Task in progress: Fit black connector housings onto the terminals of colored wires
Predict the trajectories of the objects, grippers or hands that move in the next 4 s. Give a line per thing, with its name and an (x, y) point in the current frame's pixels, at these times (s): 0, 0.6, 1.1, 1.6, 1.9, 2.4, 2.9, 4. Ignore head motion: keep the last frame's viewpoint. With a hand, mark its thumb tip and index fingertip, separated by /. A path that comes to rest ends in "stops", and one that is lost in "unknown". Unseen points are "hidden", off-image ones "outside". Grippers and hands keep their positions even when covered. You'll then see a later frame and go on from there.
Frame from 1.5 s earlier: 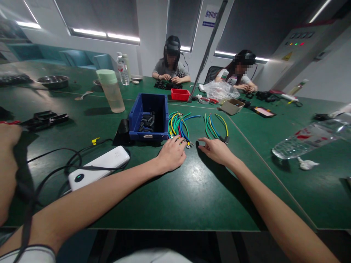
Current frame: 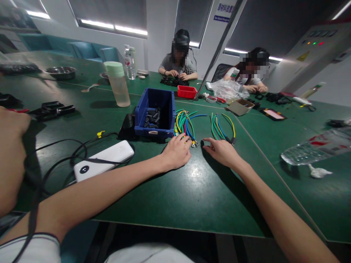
left hand: (190, 151)/(193, 144) (189, 151)/(193, 143) (189, 151)/(193, 144) (187, 149)/(193, 146) (187, 148)/(193, 148) (186, 147)/(194, 146) (186, 146)/(194, 144) (191, 153)/(200, 147)
right hand: (205, 147)/(203, 141) (205, 148)/(203, 141) (204, 147)/(203, 141) (205, 147)/(203, 141) (205, 146)/(203, 141) (204, 146)/(202, 140) (198, 148)/(197, 136) (190, 144)/(185, 135)

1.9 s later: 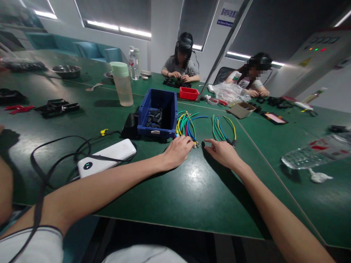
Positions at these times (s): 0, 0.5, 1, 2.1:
left hand: (188, 148)/(194, 148) (188, 147)/(195, 146) (188, 146)/(196, 145) (192, 153)/(201, 147)
right hand: (206, 147)/(204, 142) (205, 147)/(203, 141) (200, 148)/(199, 137) (191, 145)/(187, 136)

